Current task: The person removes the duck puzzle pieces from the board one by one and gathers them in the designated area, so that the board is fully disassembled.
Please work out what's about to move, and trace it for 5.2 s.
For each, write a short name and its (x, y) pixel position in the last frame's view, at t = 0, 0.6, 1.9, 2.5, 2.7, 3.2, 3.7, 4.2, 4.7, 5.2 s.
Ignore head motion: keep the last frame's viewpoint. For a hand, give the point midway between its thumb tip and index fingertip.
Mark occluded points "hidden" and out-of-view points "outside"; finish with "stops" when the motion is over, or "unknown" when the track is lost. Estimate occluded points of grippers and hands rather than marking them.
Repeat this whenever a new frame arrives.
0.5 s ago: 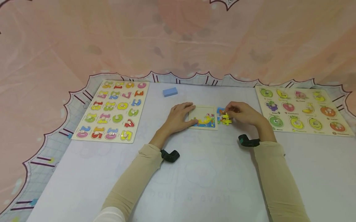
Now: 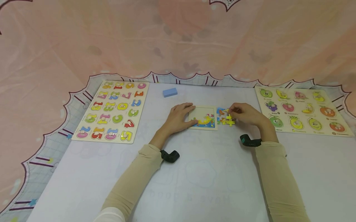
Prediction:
puzzle piece with pink flower and duck tail: (210, 117) (210, 117) (210, 118) (210, 118) (210, 118) (211, 117) (212, 115) (217, 113) (222, 114) (227, 114)
right hand: (225, 114) (226, 115) (208, 117) (208, 117) (209, 115) (210, 114) (212, 113) (216, 112) (221, 111) (225, 110)

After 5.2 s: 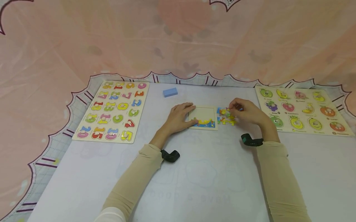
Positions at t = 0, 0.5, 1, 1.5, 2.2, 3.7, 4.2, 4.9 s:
puzzle piece with pink flower and duck tail: (228, 113) (232, 113) (238, 115) (242, 118) stops
right hand: (225, 110) (231, 111) (237, 112) (241, 116) (241, 112) (194, 120) stops

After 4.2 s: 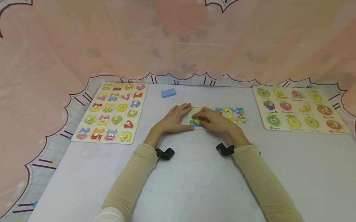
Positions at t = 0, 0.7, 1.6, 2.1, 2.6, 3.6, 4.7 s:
blue and green corner puzzle piece: (194, 123) (194, 122) (194, 122) (199, 120) (210, 118) (219, 124) (221, 130)
right hand: (192, 120) (192, 120) (191, 118) (196, 114) (207, 113) (215, 119) (217, 125)

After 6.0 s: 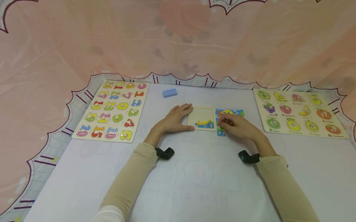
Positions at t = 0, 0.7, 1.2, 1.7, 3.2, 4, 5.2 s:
yellow and blue edge puzzle piece: (201, 125) (202, 124) (202, 124) (202, 125) (202, 125) (207, 123) (225, 124)
right hand: (215, 125) (200, 122) (200, 124) (200, 125) (200, 122) (205, 120) (223, 121)

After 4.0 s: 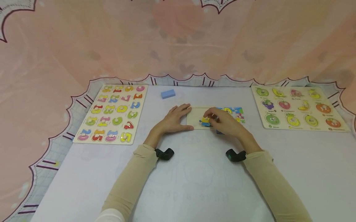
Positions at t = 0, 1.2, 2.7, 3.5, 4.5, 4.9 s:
yellow and blue edge puzzle piece: (205, 122) (224, 122) (231, 130) stops
right hand: (203, 119) (221, 119) (229, 127) (219, 123) (203, 123) (204, 124)

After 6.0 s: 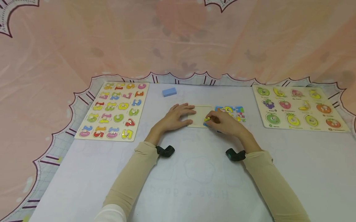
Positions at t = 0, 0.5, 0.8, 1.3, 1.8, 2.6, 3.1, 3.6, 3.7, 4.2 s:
blue corner puzzle piece with yellow tab: (207, 121) (209, 121) (214, 120) (220, 120) (228, 118) (240, 123) (244, 127) (243, 128) (243, 128) hidden
right hand: (203, 121) (206, 123) (212, 123) (216, 121) (224, 120) (235, 122) (239, 124) stops

